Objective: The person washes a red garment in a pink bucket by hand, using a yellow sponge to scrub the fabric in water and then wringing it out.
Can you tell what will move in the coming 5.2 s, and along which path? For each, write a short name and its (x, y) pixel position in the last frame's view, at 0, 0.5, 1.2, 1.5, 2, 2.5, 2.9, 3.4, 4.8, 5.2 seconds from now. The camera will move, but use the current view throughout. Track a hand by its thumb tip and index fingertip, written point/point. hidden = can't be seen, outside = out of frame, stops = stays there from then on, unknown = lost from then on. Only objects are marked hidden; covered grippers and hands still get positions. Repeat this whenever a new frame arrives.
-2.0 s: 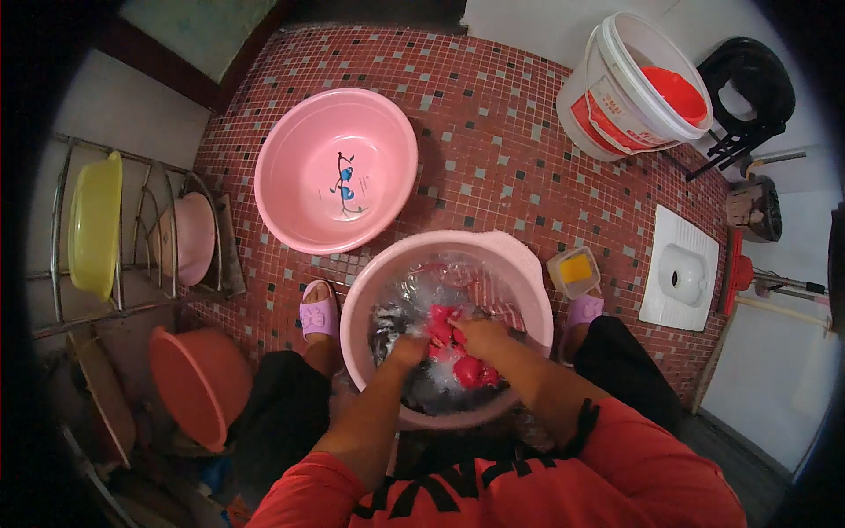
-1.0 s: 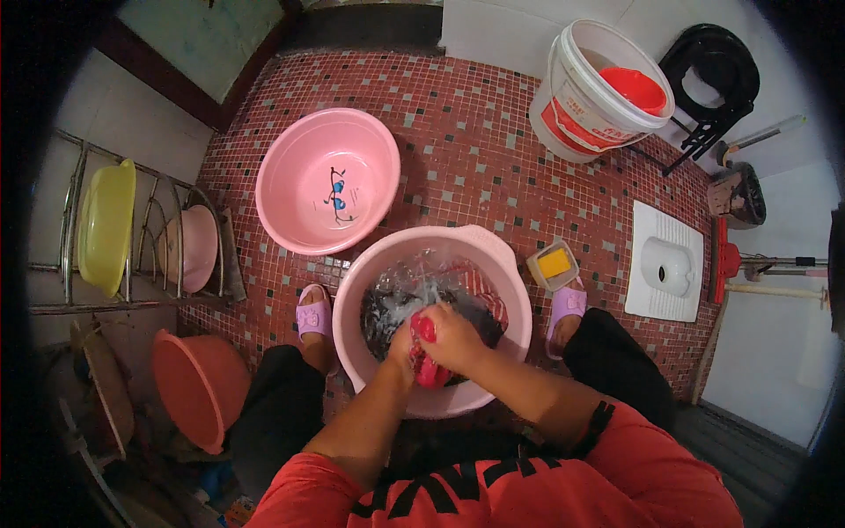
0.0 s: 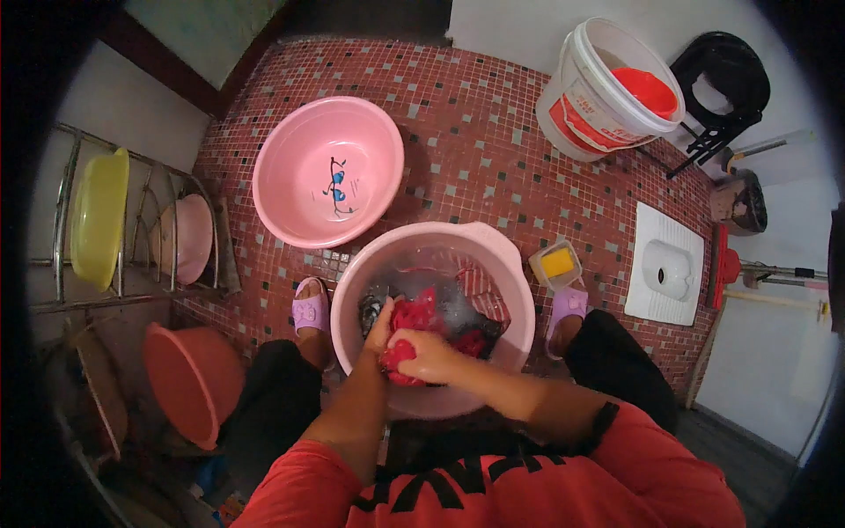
red garment: (413, 333) (427, 359) (450, 344) (435, 340) (447, 365) (450, 336) (442, 342) (440, 351) (455, 373) (464, 375)
left hand: (390, 298)/(413, 301) (408, 311)/(427, 315) (397, 307)/(410, 313) (407, 303)/(428, 310) (427, 322)/(443, 323) (401, 321)/(405, 319) (409, 307)/(423, 307) (413, 315)/(439, 317) (417, 374)/(401, 354) (448, 384)/(460, 360)
right hand: (400, 362)/(394, 342) (418, 341)/(428, 320) (459, 329)/(448, 315) (431, 355)/(420, 345) (427, 337)/(432, 328) (437, 344)/(423, 325) (431, 322)/(427, 310) (406, 363)/(407, 353) (479, 335)/(479, 308) (450, 359)/(440, 349)

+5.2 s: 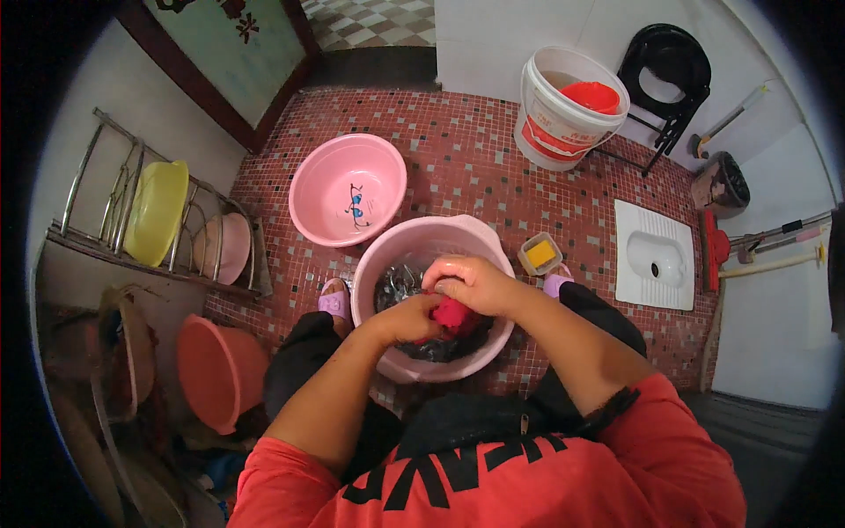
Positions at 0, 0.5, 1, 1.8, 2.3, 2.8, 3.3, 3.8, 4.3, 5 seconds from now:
red garment: (453, 317) (436, 301) (441, 311) (440, 297) (433, 280) (432, 297) (450, 305) (459, 318) (452, 327) (439, 335)
left hand: (442, 330)/(452, 313) (409, 288)/(426, 279) (434, 304)/(430, 290) (397, 295)/(393, 291) (364, 256)/(361, 256) (384, 256)/(378, 260) (367, 303)/(356, 296) (411, 331)/(408, 325) (426, 312)/(432, 289) (420, 305)/(424, 301)
right hand: (437, 293)/(430, 287) (465, 295)/(452, 289) (449, 294)/(434, 284) (467, 280)/(463, 268) (472, 242)/(466, 229) (459, 292)/(423, 243) (478, 235)/(476, 218) (462, 254)/(459, 246) (446, 275)/(437, 266) (431, 291)/(425, 281)

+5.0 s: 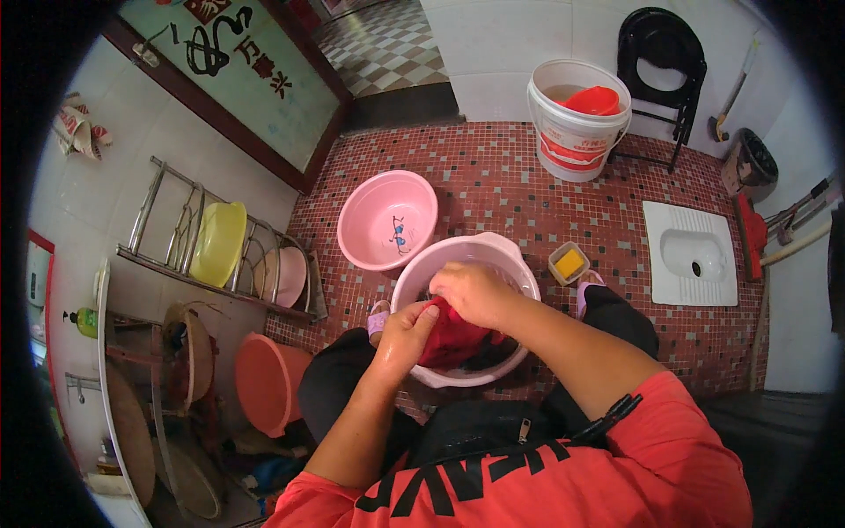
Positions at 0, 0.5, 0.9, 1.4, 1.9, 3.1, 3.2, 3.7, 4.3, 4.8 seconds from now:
red garment: (453, 334) (461, 325) (451, 319) (449, 328) (412, 313) (457, 301) (452, 302) (441, 323) (442, 315) (440, 305)
left hand: (434, 308)/(441, 306) (431, 312)/(443, 309) (417, 295)/(429, 283) (429, 303)/(428, 301) (327, 284)/(338, 280) (417, 327)/(411, 313) (433, 336)/(422, 325) (419, 304)/(416, 294) (405, 299)/(409, 297) (400, 300)/(403, 296)
right hand: (444, 295)/(439, 288) (448, 270)/(439, 260) (448, 313)/(434, 302) (445, 318)/(431, 297) (456, 301)/(454, 292) (460, 268)/(455, 260) (459, 274)/(451, 263) (459, 299)/(446, 294) (477, 290)/(473, 278) (485, 254)/(480, 247)

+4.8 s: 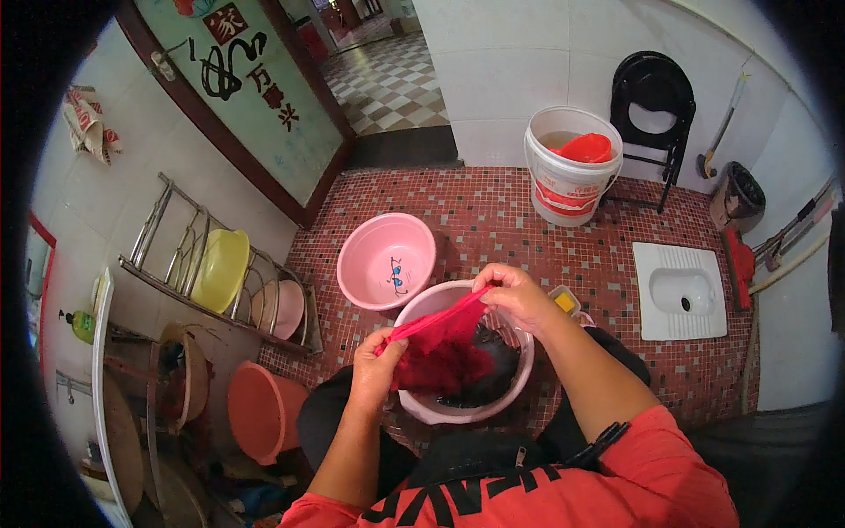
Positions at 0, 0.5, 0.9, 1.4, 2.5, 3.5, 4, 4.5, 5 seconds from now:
red garment: (440, 346) (431, 351) (420, 343) (446, 353) (439, 334) (425, 334) (421, 365) (419, 380) (452, 372)
yellow soap bar: (564, 304) (564, 304) (564, 304) (564, 304) (554, 310) (564, 297) (476, 319) (475, 320) (432, 344)
left hand: (401, 340)/(404, 335) (398, 313)/(414, 315) (378, 295)/(408, 302) (477, 344)/(482, 320) (466, 344)/(472, 322) (464, 335)/(468, 322) (464, 357)/(467, 346) (461, 373)/(461, 356) (481, 341)/(486, 327)
right hand: (483, 299)/(479, 292) (437, 359)/(432, 346) (461, 333)/(438, 315) (473, 307)/(475, 296) (567, 322)/(564, 318) (579, 308)/(573, 299) (501, 315)/(476, 302) (488, 319)/(472, 300) (459, 341)/(437, 325)

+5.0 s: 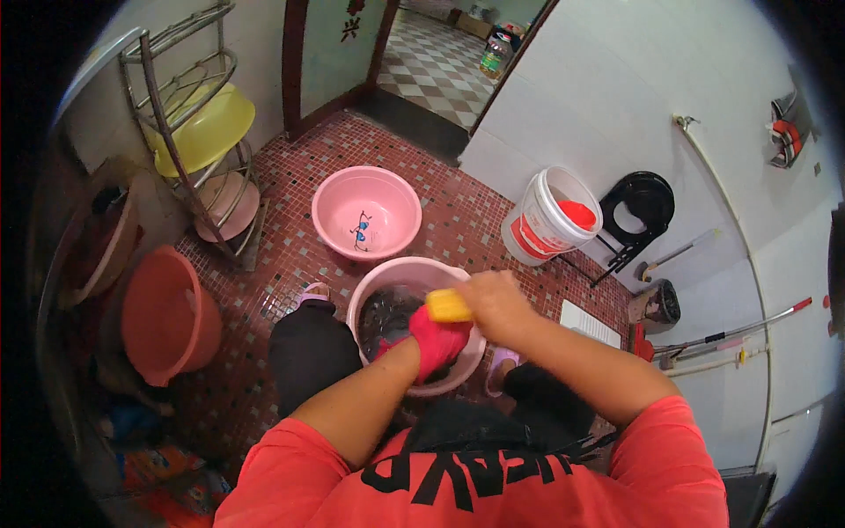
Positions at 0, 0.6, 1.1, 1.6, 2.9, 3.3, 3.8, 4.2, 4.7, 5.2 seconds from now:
red garment: (433, 341) (438, 331) (431, 312) (435, 294) (435, 290) (428, 286) (424, 296) (440, 285) (462, 297) (415, 306)
yellow soap bar: (449, 306) (484, 306) (496, 307) (448, 345) (444, 323) (527, 319) (471, 329) (482, 325) (497, 318) (483, 311)
left hand: (476, 321)/(480, 310) (471, 334)/(474, 321) (471, 315)/(479, 299) (467, 306)/(466, 290) (463, 289)/(476, 273) (460, 287)/(476, 261) (477, 294)/(476, 280) (475, 287)/(476, 275) (481, 327)/(497, 290) (444, 311)/(446, 297)
right hand: (472, 313)/(460, 291) (500, 319)/(492, 301) (497, 322)/(491, 303) (443, 353)/(428, 341) (440, 350)/(431, 333) (511, 339)/(509, 334) (463, 342)/(458, 333) (430, 360)/(420, 344) (466, 312)/(457, 292) (438, 329)/(430, 316)

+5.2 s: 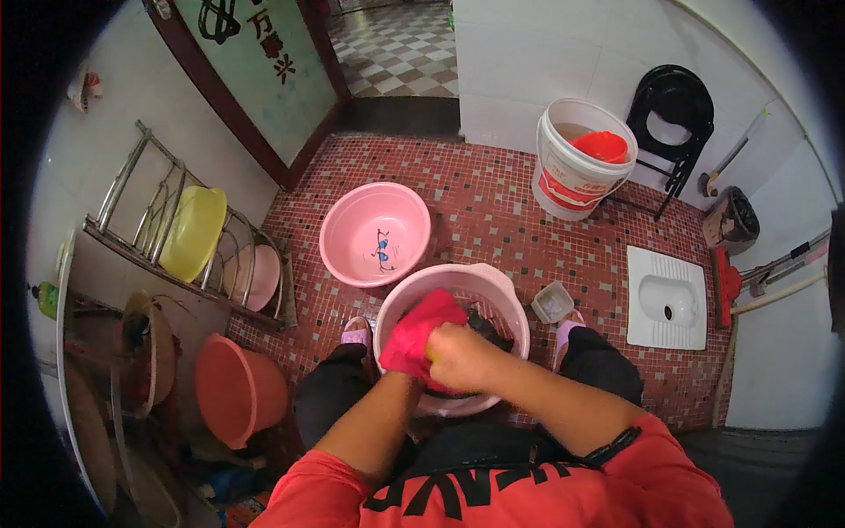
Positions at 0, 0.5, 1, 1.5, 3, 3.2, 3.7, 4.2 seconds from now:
red garment: (419, 335) (431, 350) (411, 336) (383, 328) (411, 339) (415, 349) (408, 342) (391, 330)
yellow soap bar: (477, 330) (469, 324) (458, 329) (447, 334) hidden hidden (556, 294) (545, 312)
left hand: (453, 330)/(451, 314) (487, 342)/(488, 335) (460, 333)/(460, 326) (399, 292)/(400, 293) (446, 339)/(446, 324) (458, 351)/(457, 335) (419, 320)/(421, 310) (409, 309)/(400, 301)
right hand: (438, 360)/(428, 347) (485, 338)/(476, 325) (454, 369)/(434, 353) (455, 345)/(452, 324) (451, 348)/(446, 336) (440, 391)/(432, 383) (548, 313)/(552, 304) (551, 316)/(555, 310)

